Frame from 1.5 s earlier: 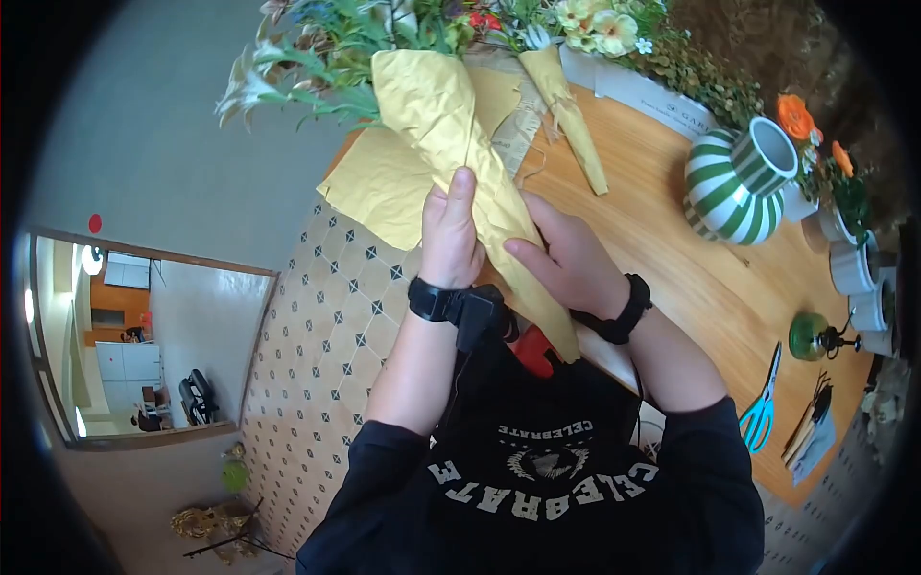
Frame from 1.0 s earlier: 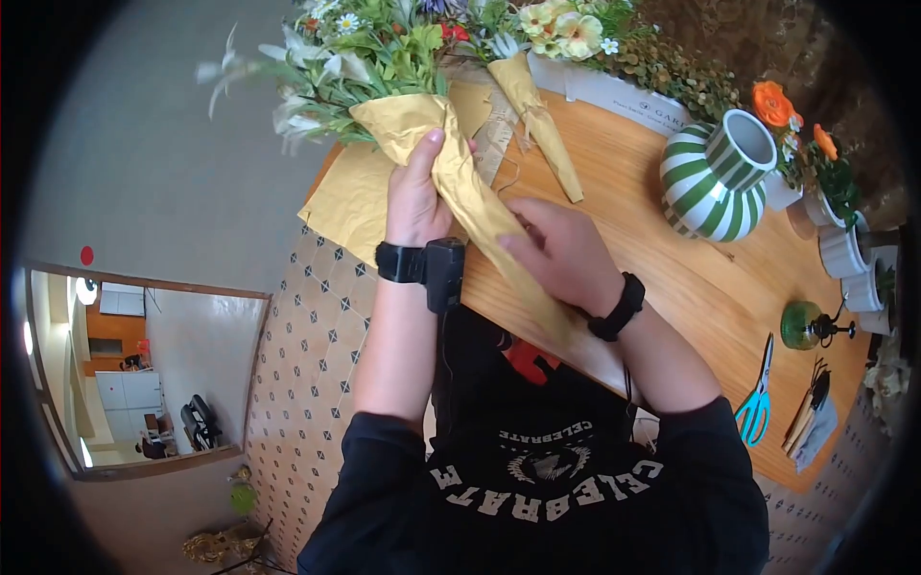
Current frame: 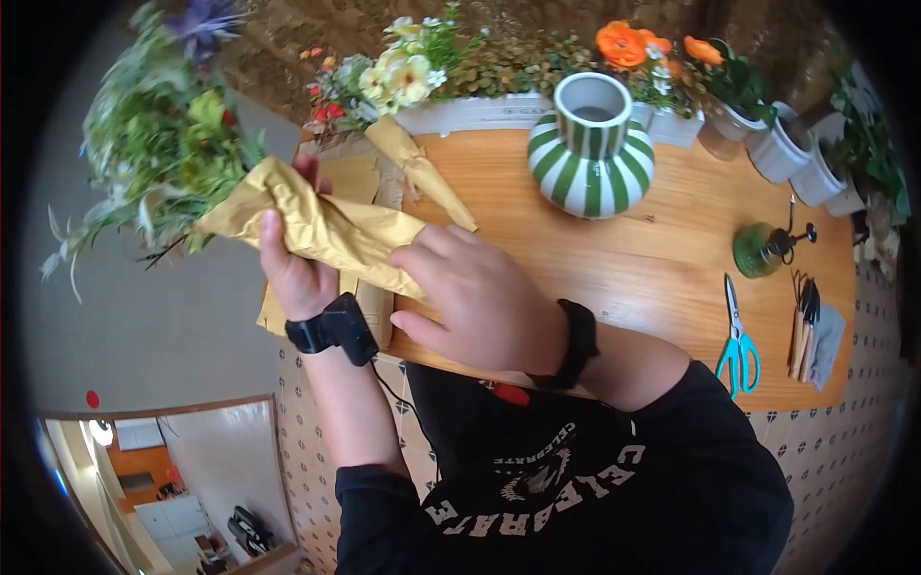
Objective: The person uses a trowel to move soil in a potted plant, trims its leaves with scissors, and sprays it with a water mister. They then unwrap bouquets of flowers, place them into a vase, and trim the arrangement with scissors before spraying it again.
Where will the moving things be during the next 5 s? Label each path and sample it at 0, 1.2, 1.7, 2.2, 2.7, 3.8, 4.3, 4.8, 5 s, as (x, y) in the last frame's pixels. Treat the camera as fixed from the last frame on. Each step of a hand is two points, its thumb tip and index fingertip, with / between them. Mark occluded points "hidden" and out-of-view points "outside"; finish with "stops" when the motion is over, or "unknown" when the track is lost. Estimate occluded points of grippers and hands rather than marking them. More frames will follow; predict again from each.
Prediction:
large mixed flower bouquet: (209, 165) (187, 115) (224, 154) (205, 183) (221, 167) (276, 153) (232, 232) (241, 218) (238, 229)
yellow wrapping paper: (345, 237) (359, 240) (421, 341) (426, 267) (419, 332) (375, 217) (352, 265) (353, 241) (359, 224)
green and white striped vase: (591, 155) (591, 155) (600, 160) (578, 153) (558, 157) stops
left hand: (264, 211)/(276, 165) (614, 259)/(629, 47) (600, 147)/(627, 83) (578, 140)/(585, 81) (579, 111)/(552, 30) (364, 260)/(355, 233) (333, 273)/(319, 250) (337, 269)/(325, 242) (344, 249)/(326, 231)
right hand: (409, 310)/(404, 264) (391, 287)/(366, 239) (401, 286)/(364, 254) (385, 301)/(371, 285) (388, 294)/(364, 263) (408, 279)/(385, 231) (391, 319)/(379, 279) (407, 309)/(387, 283) (401, 300)/(382, 268)

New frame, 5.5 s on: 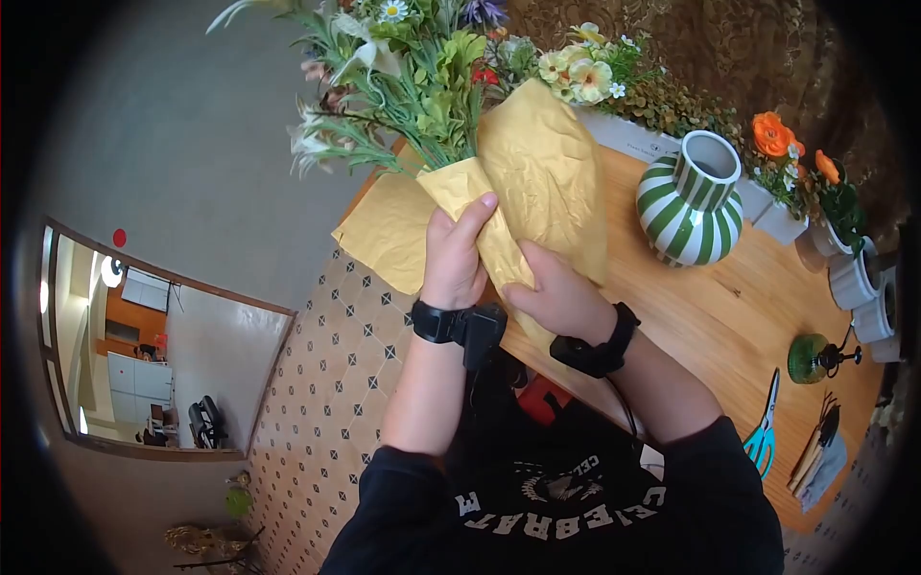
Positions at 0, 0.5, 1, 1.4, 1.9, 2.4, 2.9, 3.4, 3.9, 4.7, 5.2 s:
large mixed flower bouquet: (429, 115) (387, 116) (400, 131) (415, 126) (426, 137) (411, 139) (429, 138) (434, 163) (437, 144) (479, 192) (479, 192)
yellow wrapping paper: (530, 187) (526, 178) (538, 181) (540, 195) (542, 215) (568, 189) (560, 217) (547, 212) (536, 200) (571, 234) (571, 234)
left hand: (490, 198)/(489, 179) (473, 196)/(471, 174) (472, 207)/(458, 187) (465, 219)/(464, 195) (469, 219)/(465, 195) (458, 215)/(457, 195) (449, 220)/(464, 204) (471, 254)/(469, 233) (459, 254)/(465, 230) (423, 405)/(422, 408) (473, 461)/(472, 466)
right hand: (509, 288)/(512, 263) (488, 296)/(484, 256) (498, 301)/(504, 275) (485, 304)/(473, 296) (497, 288)/(494, 271) (485, 307)/(467, 286) (483, 311)/(465, 290) (476, 315)/(478, 293) (481, 304)/(475, 274) (574, 320)/(569, 293) (622, 357)/(612, 350)

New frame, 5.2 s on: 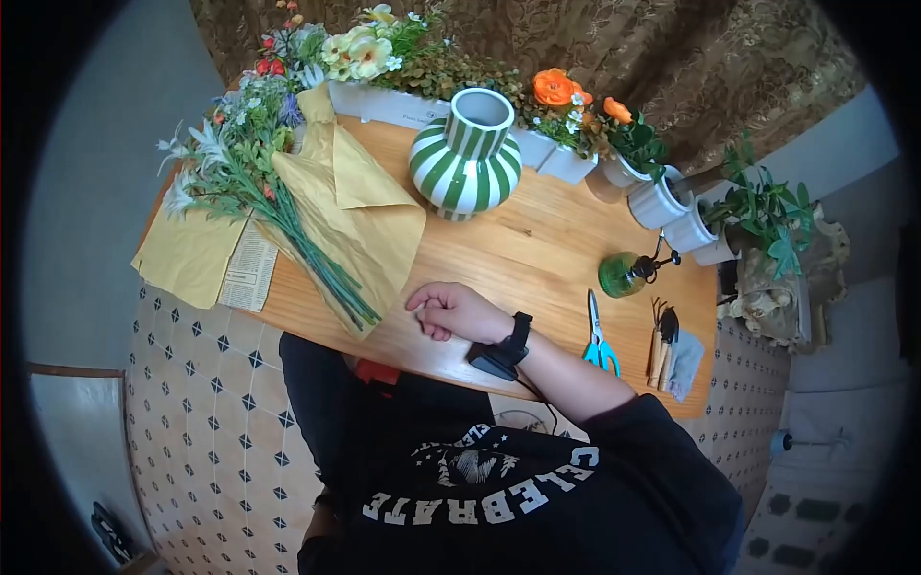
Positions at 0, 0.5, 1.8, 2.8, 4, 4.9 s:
white lily stem: hidden hidden hidden (230, 185) (210, 177) (285, 205)
left hand: (333, 466)/(335, 471) (336, 466)/(340, 471) (208, 398)/(213, 395) (350, 353)/(335, 313) (237, 281)/(246, 248) (327, 334)/(311, 278)
right hand: (422, 316)/(411, 312) (424, 315)/(411, 311) (417, 307)/(412, 310) (315, 231)/(318, 233) (280, 291)/(275, 297) (329, 309)/(322, 298)

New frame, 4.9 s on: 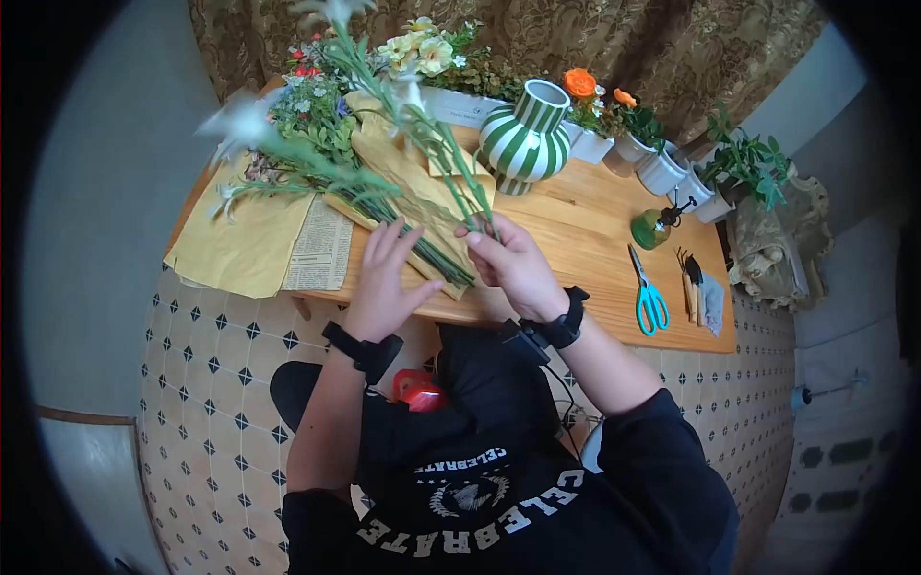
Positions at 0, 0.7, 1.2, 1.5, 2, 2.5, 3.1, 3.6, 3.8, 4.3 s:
green and white striped vase: (524, 141) (524, 141) (524, 141) (524, 141) (524, 141) (524, 140) (609, 180) (578, 162) (540, 147) (529, 145)
white lily stem: (424, 144) (684, 35) (737, 64) (712, 43) (542, 50) stops
left hand: (436, 286)/(418, 231) (443, 300)/(429, 248) stops
right hand: (468, 236)/(455, 232) (650, 63)/(638, 82) (650, 47)/(639, 58) (607, 39)/(607, 53) (548, 91)/(568, 99) (530, 109)/(549, 107) (624, 149)/(640, 152) (593, 130)/(614, 135) (553, 116)/(575, 118) (539, 121)/(562, 116)

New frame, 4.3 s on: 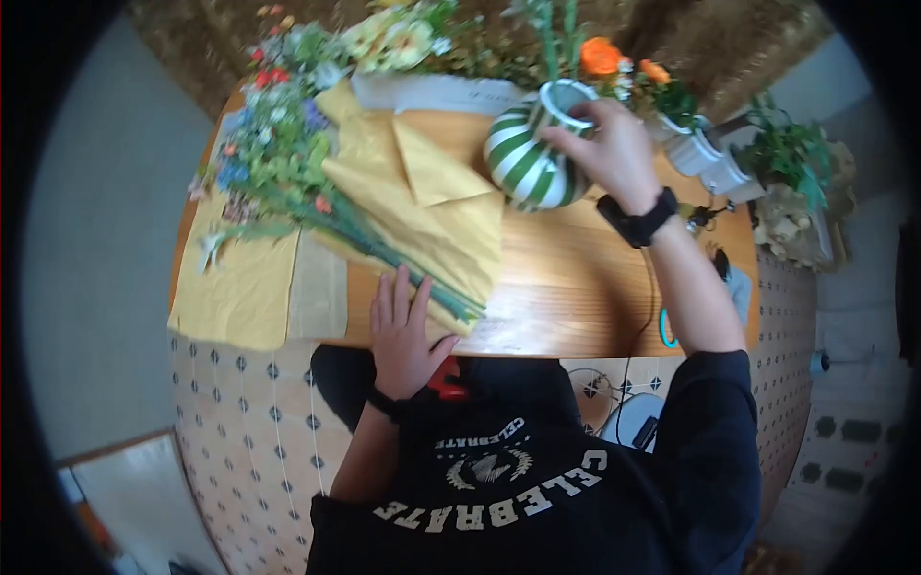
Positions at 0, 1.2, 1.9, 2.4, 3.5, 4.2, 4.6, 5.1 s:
leafy green stem with small flowers: hidden (288, 138) (726, 22) (700, 31) (596, 10) (576, 2) outside outside
left hand: (452, 337)/(427, 279) (452, 319)/(419, 276) (454, 317)/(424, 274) (451, 308)/(427, 273) stops
right hand: (551, 134)/(581, 119) (407, 234)/(391, 222) (691, 56)/(671, 43) (664, 33)/(645, 47) (579, 53)/(575, 57) (568, 61)/(573, 73) (568, 70)/(580, 73) (565, 57)/(576, 65)

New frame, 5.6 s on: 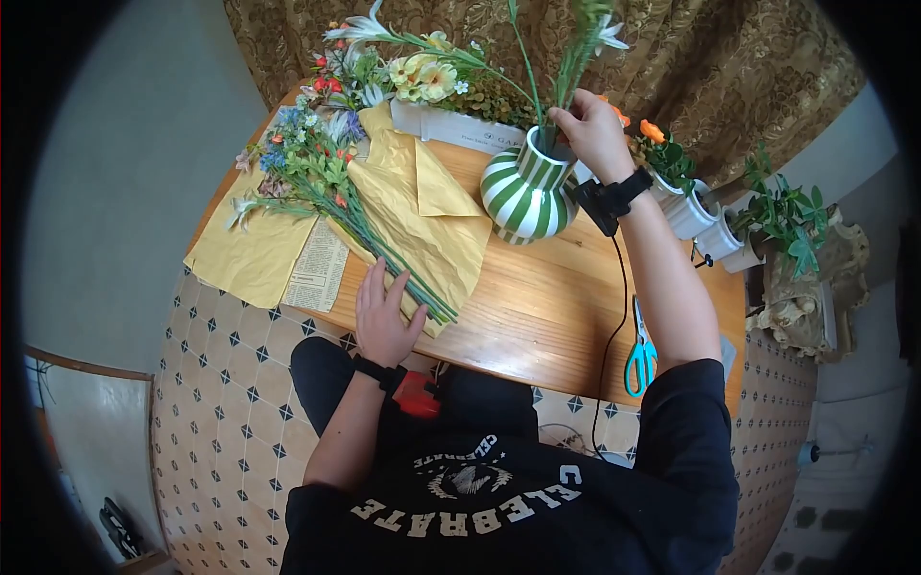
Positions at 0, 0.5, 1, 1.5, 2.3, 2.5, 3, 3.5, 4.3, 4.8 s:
white lily stem: (525, 69) (525, 69) (525, 69) (516, 51) (575, 68) (573, 65) (578, 68) (563, 62) (564, 84) (576, 97)
leafy green stem with small flowers: (576, 57) (567, 40) (603, 25) (575, 27) (619, 55) (614, 52) (597, 57) (648, 66) (667, 108) (642, 99)
right hand: (553, 110)/(560, 114) (565, 117)/(572, 122) (548, 104)/(558, 112) (536, 85)/(547, 102) (557, 91)/(561, 99) (550, 93)/(560, 105) (542, 96)/(555, 115) (618, 78)/(609, 73) (620, 118)/(619, 102) (607, 122)/(600, 103)

